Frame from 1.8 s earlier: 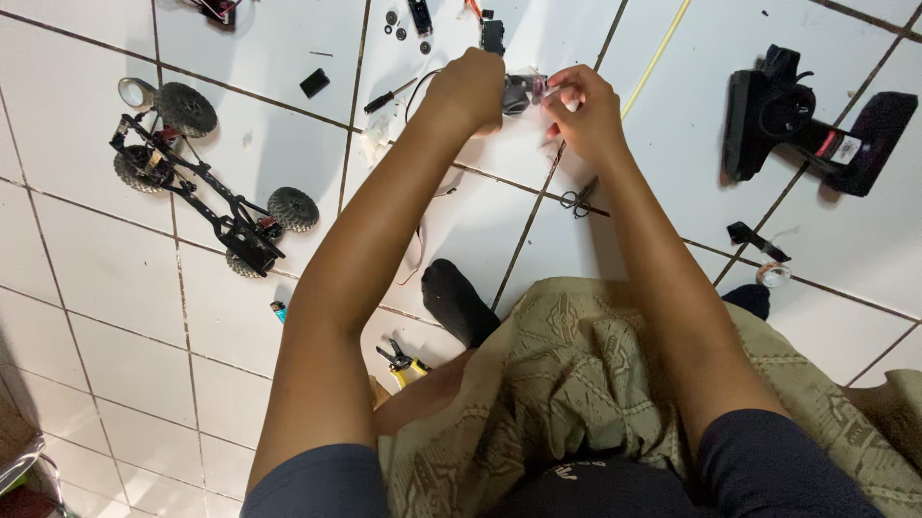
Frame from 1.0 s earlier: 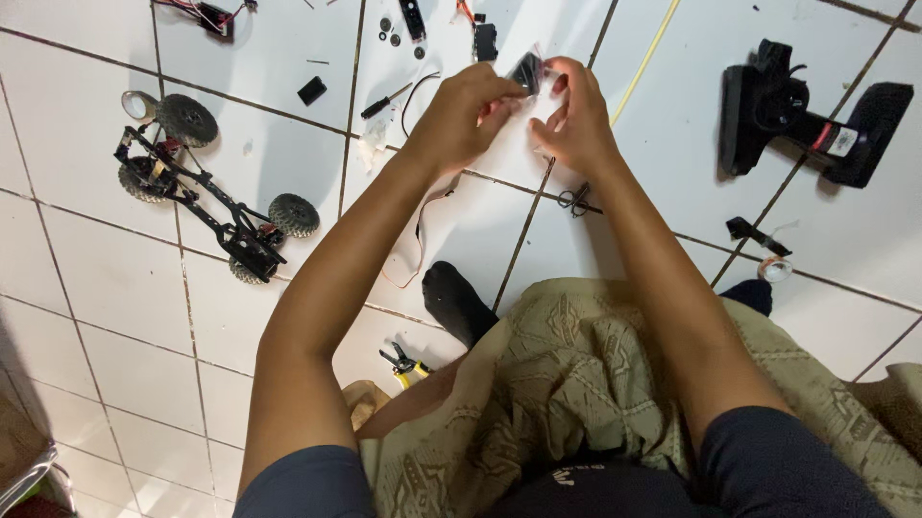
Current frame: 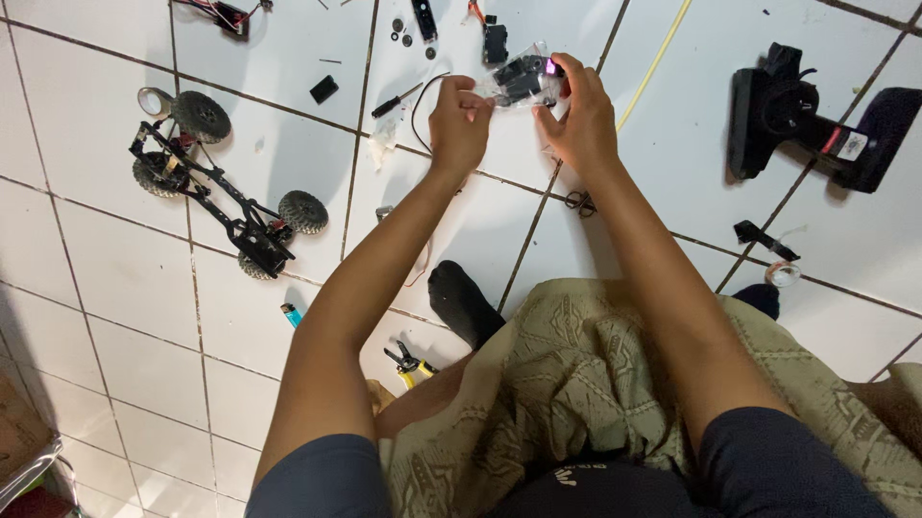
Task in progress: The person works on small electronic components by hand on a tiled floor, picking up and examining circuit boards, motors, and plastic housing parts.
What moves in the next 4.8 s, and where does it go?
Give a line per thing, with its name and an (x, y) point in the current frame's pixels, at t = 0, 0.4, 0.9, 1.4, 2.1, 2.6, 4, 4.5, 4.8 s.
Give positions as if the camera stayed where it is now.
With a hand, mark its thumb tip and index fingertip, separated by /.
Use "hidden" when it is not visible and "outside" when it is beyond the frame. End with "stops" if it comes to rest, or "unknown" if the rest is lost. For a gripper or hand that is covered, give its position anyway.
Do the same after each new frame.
clear plastic bag: (521, 82) (536, 85) (543, 87) (543, 91) (531, 94) (529, 89) (541, 54) (546, 64) (547, 65)
black servo body with purple label: (526, 70) (538, 86) (548, 90) (547, 91) hidden hidden hidden hidden (532, 67)
left hand: (492, 101)/(473, 84) (522, 82)/(523, 59) (528, 89)/(535, 75) (520, 93)/(524, 82) (524, 106)/(528, 89) (522, 101)/(524, 70) (522, 64)/(521, 61) (520, 69)/(520, 63) (522, 82)/(513, 45)
right hand: (535, 111)/(555, 56) (544, 107)/(556, 68) (546, 107)/(558, 83) (550, 110)/(567, 84) (520, 121)/(514, 77) (526, 100)/(513, 86) (531, 63)/(521, 46) (533, 69)/(538, 56) (555, 67)/(551, 56)

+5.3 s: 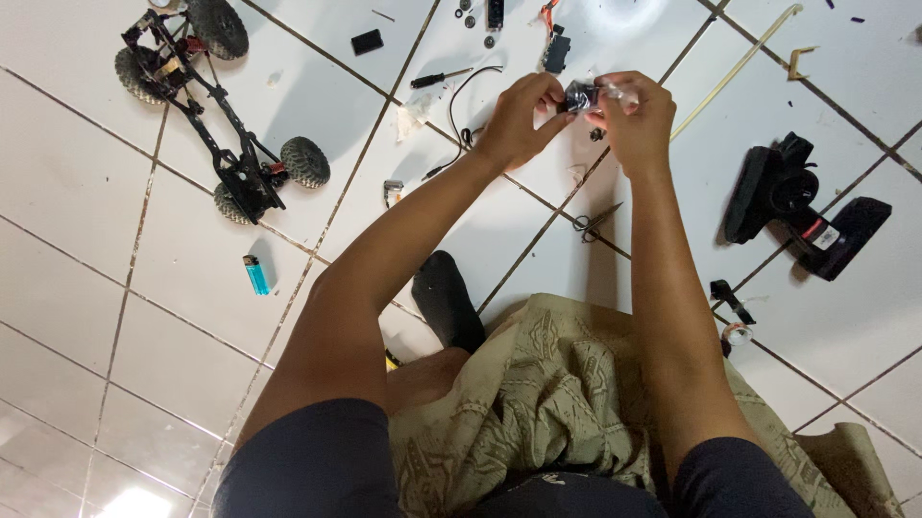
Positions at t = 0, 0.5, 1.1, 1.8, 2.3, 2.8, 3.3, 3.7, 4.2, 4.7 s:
clear plastic bag: (601, 95) (613, 94) (612, 93) (615, 94) (631, 83) (647, 98) (672, 141) stops
black plastic servo cover: (571, 101) (555, 113) (549, 108) hidden hidden (550, 108) stops
left hand: (571, 119)/(561, 98) (550, 131)/(545, 105) (543, 129)/(540, 102) (568, 109)/(565, 102) (566, 114)/(572, 97) (527, 101)/(529, 80) (283, 319)/(267, 308) (333, 418)/(329, 423) (398, 398)/(345, 426) (391, 395)/(351, 375)
right hand: (605, 92)/(597, 84) (626, 77)/(617, 79) (602, 80)/(616, 79) (619, 69)/(621, 62) (660, 58)/(650, 61) (653, 76)/(653, 84) (604, 147)/(610, 140) (491, 299)/(498, 285) (528, 358)/(531, 346) (525, 343)/(522, 331)

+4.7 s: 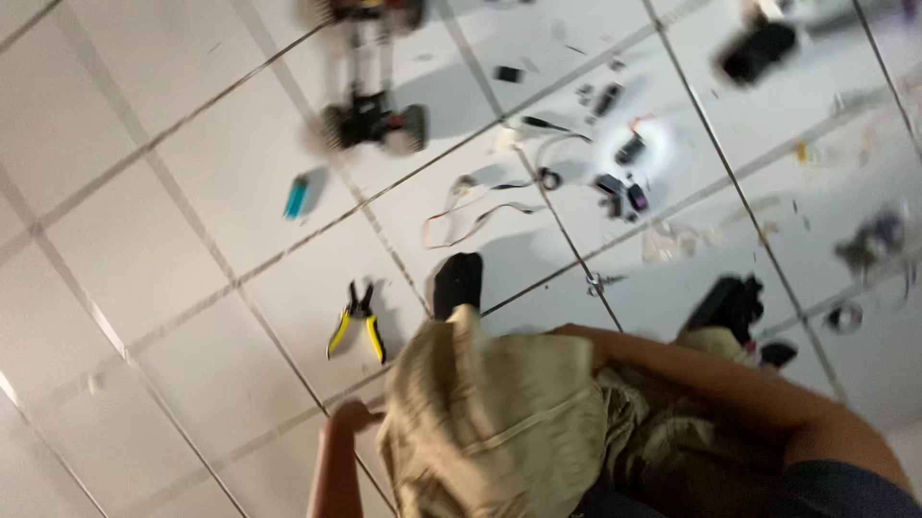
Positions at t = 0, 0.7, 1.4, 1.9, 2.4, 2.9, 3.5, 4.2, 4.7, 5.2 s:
crumpled white tissue: (504, 137) (462, 157) (584, 200) (581, 203) (586, 225) (563, 204) (590, 214) (603, 220) (616, 232) (614, 238)
small dark metal gear: (619, 211) (619, 211) (619, 211) (619, 211) (619, 211) (619, 211) (632, 223) (618, 233) (619, 245) (611, 259)
small flat grey gear: (630, 186) (630, 186) hidden hidden (635, 215) (629, 200) (648, 188) (677, 169) stops
left hand: (393, 402)/(352, 376) (490, 164)/(491, 157) (620, 195)/(624, 182) (618, 186)/(617, 189) (619, 211)/(620, 219) (598, 196)/(595, 202) (618, 197)/(622, 196) (642, 195)/(647, 172) (663, 196)/(662, 181) (660, 208)/(664, 194)
right hand: (544, 363)/(539, 355) (620, 276)/(613, 272) (645, 225)/(646, 221) (650, 218)/(652, 211) (637, 219)/(646, 209) (623, 207)/(634, 205) (664, 208)/(673, 204) (669, 207)/(671, 202) (674, 209)/(676, 204) (666, 227)/(667, 220)

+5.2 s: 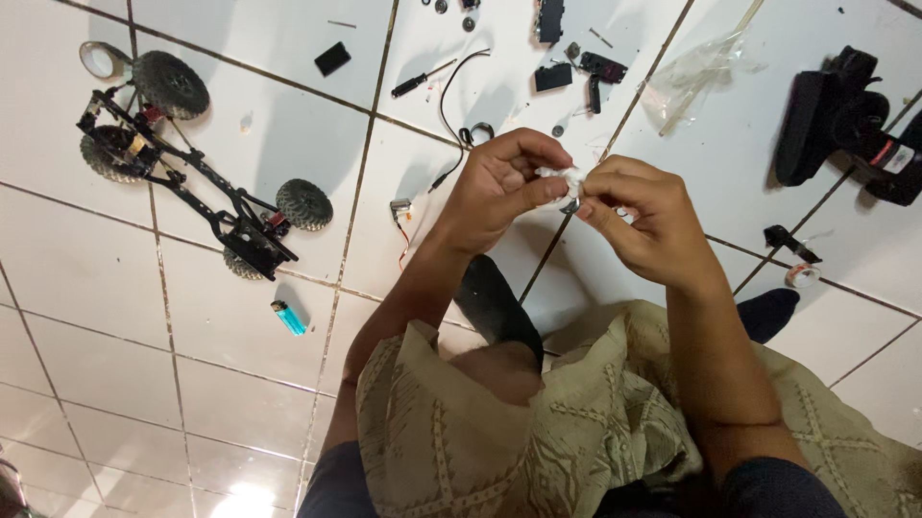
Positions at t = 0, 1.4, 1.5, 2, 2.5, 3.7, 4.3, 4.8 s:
crumpled white tissue: (562, 183) (513, 155) (504, 150) (524, 169) (524, 164) (554, 183) (528, 183) (564, 189)
small dark metal gear: (573, 201) (571, 187) (574, 187) (568, 190) (580, 180) (572, 179) (580, 183) (581, 187)
left hand: (558, 191)/(560, 163) (510, 154)/(494, 133) (503, 149)/(485, 121) (536, 166)/(519, 150) (525, 166)/(514, 138) (543, 188)/(541, 170) (538, 180)/(529, 157) (558, 187)/(559, 172)
right hand: (577, 209)/(575, 197) (584, 199)/(582, 194) (584, 200)/(579, 198) (583, 202)/(578, 199) (602, 188)/(585, 204) (563, 196)/(581, 172) (576, 197)/(591, 168) (581, 190)/(590, 171)

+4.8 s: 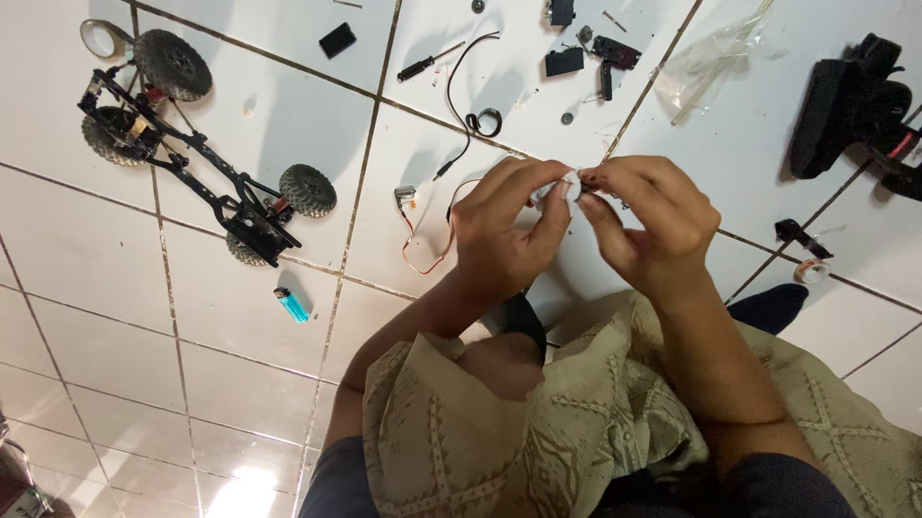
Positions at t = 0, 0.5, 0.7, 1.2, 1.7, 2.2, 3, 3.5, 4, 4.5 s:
crumpled white tissue: (568, 186) (562, 184) (561, 186) (537, 197) (553, 190) (549, 180) (543, 173) (576, 196) (519, 179) (577, 216)
small dark metal gear: (585, 186) (584, 183) (578, 183) (564, 194) (562, 195) (560, 196) (568, 186) (569, 196) (569, 205) hidden
left hand: (562, 184)/(563, 168) (557, 192)/(561, 170) (557, 187)/(559, 170) (542, 190)/(548, 181) (553, 193)/(553, 170) (539, 177)/(548, 173) (530, 179)/(534, 160) (564, 200)/(564, 181) (528, 173)/(528, 162) (561, 222)/(573, 207)
right hand: (585, 186)/(595, 167) (581, 188)/(590, 167) (575, 186)/(592, 174) (561, 200)/(580, 179) (567, 196)/(581, 177) (567, 193)/(569, 175) (577, 194)/(582, 169) (575, 203)/(613, 160) (579, 209)/(624, 168) (591, 212)/(635, 167)

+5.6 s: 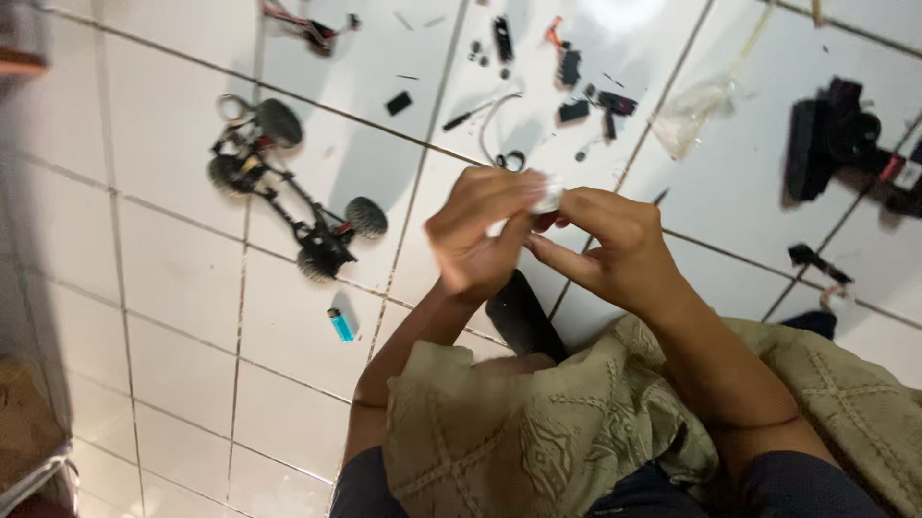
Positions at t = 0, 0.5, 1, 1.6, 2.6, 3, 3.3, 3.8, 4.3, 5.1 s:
crumpled white tissue: (543, 194) (471, 207) (702, 282) (735, 300) (761, 303) (716, 315) (708, 342) (685, 340) (712, 333) (701, 297)
small dark metal gear: hidden (593, 260) hidden hidden (741, 253) (708, 288) (711, 314) (710, 283) (704, 286) (703, 282)
left hand: (518, 197)/(524, 191) (459, 216)/(448, 199) (665, 284)/(712, 274) (721, 306)/(742, 311) (704, 308)/(769, 320) (704, 325)/(724, 329) (671, 339)/(709, 345) (687, 334)/(699, 355) (682, 327)/(730, 351) (670, 293)/(724, 304)
right hand: (535, 238)/(540, 202) (607, 272)/(602, 230) (685, 280)/(725, 220) (724, 257)/(772, 224) (752, 268)/(804, 227) (714, 295)/(761, 258) (719, 331)/(753, 286) (740, 294)/(735, 259) (722, 304)/(737, 235) (709, 289)/(772, 218)

